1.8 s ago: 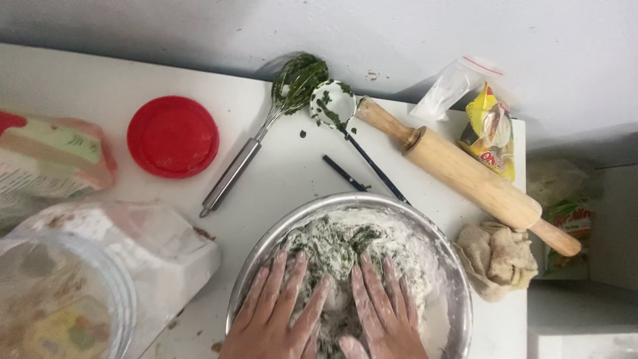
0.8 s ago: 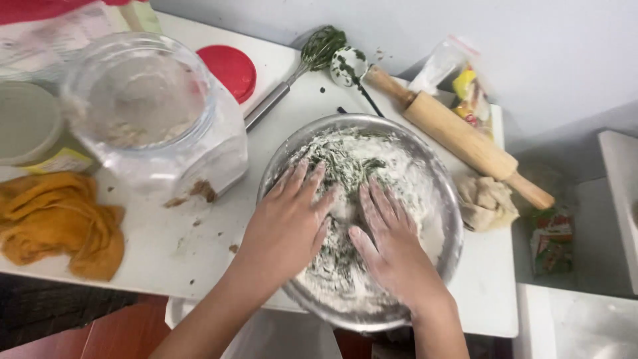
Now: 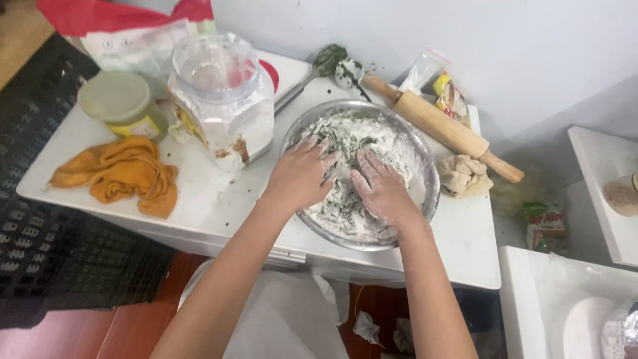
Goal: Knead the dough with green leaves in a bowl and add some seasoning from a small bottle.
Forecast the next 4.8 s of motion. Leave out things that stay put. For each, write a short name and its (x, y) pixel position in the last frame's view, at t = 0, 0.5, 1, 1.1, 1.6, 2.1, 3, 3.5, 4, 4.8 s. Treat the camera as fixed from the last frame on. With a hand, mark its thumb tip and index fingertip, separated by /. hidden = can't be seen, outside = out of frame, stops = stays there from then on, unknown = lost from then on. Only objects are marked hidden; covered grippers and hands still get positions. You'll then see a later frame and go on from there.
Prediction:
left hand: (330, 183)/(335, 154) (330, 178)/(334, 150) (322, 180)/(334, 134) (320, 179)/(334, 132) (327, 155)/(325, 145) (347, 144)/(357, 117) (360, 114)/(358, 86) (358, 118)/(358, 90) (353, 109)/(352, 88) (359, 106)/(355, 78)
right hand: (353, 177)/(361, 153) (348, 175)/(362, 151) (343, 171)/(354, 147) (341, 168)/(351, 146) (342, 173)/(357, 146) (349, 166)/(363, 133) (344, 225)/(392, 173) (369, 208)/(380, 198) (354, 156)/(364, 143) (327, 146)/(345, 133)

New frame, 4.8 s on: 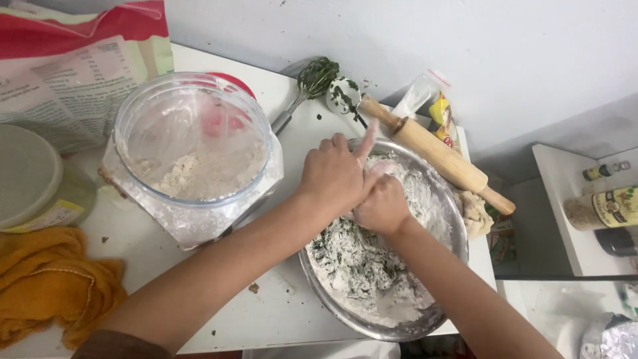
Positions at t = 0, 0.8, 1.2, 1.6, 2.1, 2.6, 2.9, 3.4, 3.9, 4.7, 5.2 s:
stainless steel mixing bowl: (384, 240) (388, 246) (386, 247) (388, 248) (389, 249) (388, 235) (385, 242) (405, 258) (403, 304) (404, 269) (402, 260)
floury dough with green leaves: (369, 244) (374, 242) (370, 242) (368, 242) (376, 246) (370, 235) (367, 241) (365, 232) (363, 269) (384, 265) (376, 248)
left hand: (385, 168)/(372, 123) (340, 158)/(340, 155) (341, 161)/(341, 155) (341, 160)/(343, 157) (344, 158)/(345, 151) (341, 149)/(340, 149) (345, 153)/(343, 154) (316, 216)/(304, 175) (322, 239)/(298, 198) (317, 256)/(303, 230) (317, 271)/(292, 239)
right hand: (333, 204)/(352, 185) (321, 228)/(357, 168) (347, 218)/(359, 197) (352, 230)/(343, 199) (391, 261)/(373, 232) (350, 181)/(357, 170) (355, 179)/(360, 174) (392, 213)/(389, 191) (398, 220)/(372, 218) (414, 243)/(394, 197) (407, 227)/(385, 191)

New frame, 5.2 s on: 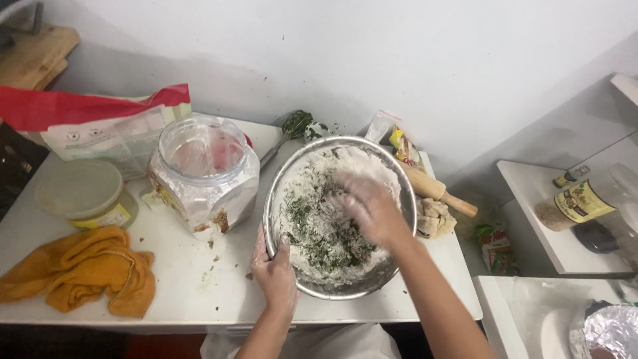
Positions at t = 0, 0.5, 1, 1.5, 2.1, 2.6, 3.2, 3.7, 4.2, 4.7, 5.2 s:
left hand: (288, 243)/(269, 221) (286, 243)/(264, 224) (292, 252)/(272, 231) (290, 257)/(269, 240) (288, 253)/(273, 237) (298, 251)/(276, 232) (295, 250)/(281, 234) (294, 253)/(275, 222) (300, 250)/(273, 217) (289, 221)/(274, 191) (293, 196)/(296, 168)
right hand: (344, 197)/(334, 180) (333, 217)/(327, 199) (354, 200)/(354, 170) (338, 225)/(335, 198) (302, 208)/(312, 167) (316, 207)/(331, 201) (304, 218)/(328, 193) (351, 173)/(371, 158) (307, 213)/(321, 186) (333, 171)/(344, 167) (343, 189)/(352, 178)

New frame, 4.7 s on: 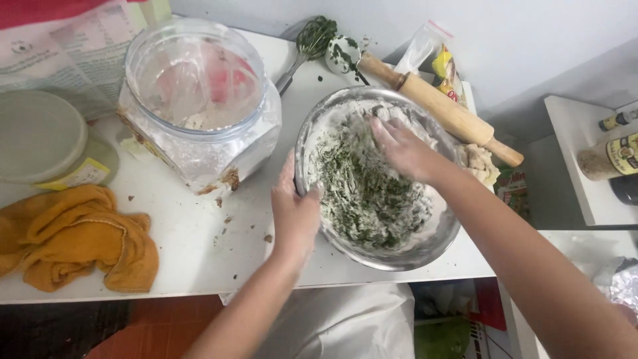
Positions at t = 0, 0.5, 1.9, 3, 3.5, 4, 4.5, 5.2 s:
stainless steel mixing bowl: (380, 178) (386, 176) (393, 171) (394, 167) (394, 167) (392, 165) (392, 163) (395, 170)
floury dough with green leaves: (368, 183) (369, 178) (382, 166) (381, 168) (382, 170) (383, 173) (381, 170) (386, 178)
left hand: (317, 186)/(298, 146) (321, 152)/(323, 115) (322, 139)/(329, 124) (323, 147)/(329, 123) (324, 147)/(331, 123) (327, 149)/(334, 122) (323, 154)/(330, 129) (332, 171)/(324, 148)
right hand: (373, 121)/(380, 114) (376, 143)/(385, 127) (382, 227)/(338, 199) (380, 182)/(372, 153) (388, 126)/(392, 131) (363, 138)/(370, 129) (372, 136)/(383, 119) (384, 174)/(374, 146)

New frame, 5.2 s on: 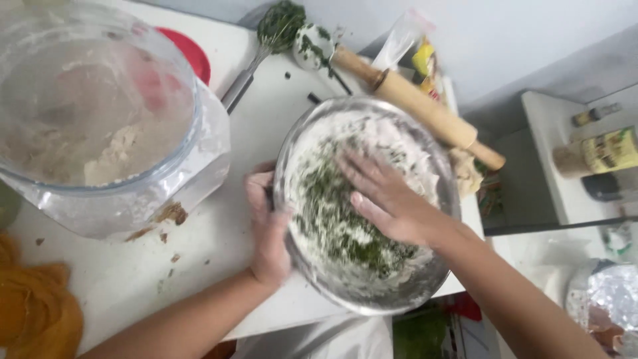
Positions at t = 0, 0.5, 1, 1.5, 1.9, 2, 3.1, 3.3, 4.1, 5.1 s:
stainless steel mixing bowl: (367, 204) (364, 243) (364, 237) (382, 228) (388, 243) (385, 247) (379, 237) (379, 242) (375, 254) (387, 256)
floury dough with green leaves: (357, 202) (351, 235) (350, 229) (360, 219) (366, 232) (365, 240) (356, 231) (354, 237) (362, 253) (375, 250)
left hand: (288, 208)/(280, 174) (298, 173)/(318, 128) (289, 191)/(281, 130) (298, 202)/(278, 156) (302, 238)/(277, 207) (299, 255)/(268, 224) (300, 229)/(269, 165) (300, 258)/(264, 199) (298, 286)/(278, 276) (308, 291)/(293, 293)
right hand: (355, 200)/(343, 163) (384, 180)/(358, 163) (396, 205)/(386, 165) (404, 200)/(398, 155) (401, 217)/(404, 181) (405, 229)/(396, 196) (392, 208)/(382, 181) (392, 189)/(380, 180) (401, 193)/(389, 196) (332, 230)/(373, 198)

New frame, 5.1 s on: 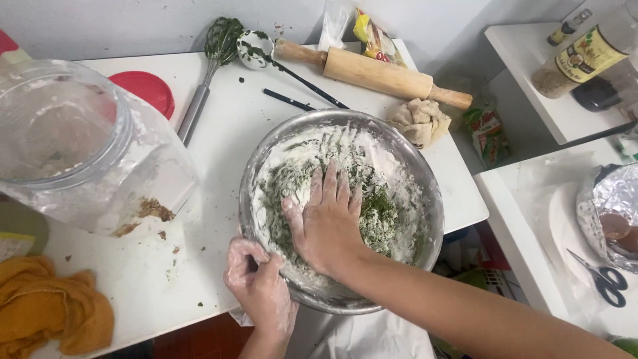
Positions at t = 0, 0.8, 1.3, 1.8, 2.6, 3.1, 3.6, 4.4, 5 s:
stainless steel mixing bowl: (341, 211) (338, 206) (334, 198) (328, 202) (321, 189) (323, 187) (325, 189) (322, 185) (324, 190)
floury dough with green leaves: (333, 210) (320, 203) (319, 200) (319, 201) (317, 192) (308, 183) (307, 188) (325, 191) (309, 188)
left hand: (280, 258)/(262, 259) (258, 170)/(258, 123) (261, 152)/(264, 116) (251, 191)/(243, 149) (244, 136)/(267, 103) (248, 142)/(269, 110) stops
right hand: (286, 202)/(323, 168) (285, 175)/(299, 147) (287, 160)/(296, 135) (298, 136)/(306, 138) (287, 160)/(304, 145) (265, 195)/(268, 153) (314, 213)/(307, 191) (295, 149)/(316, 131) (312, 152)/(314, 147)

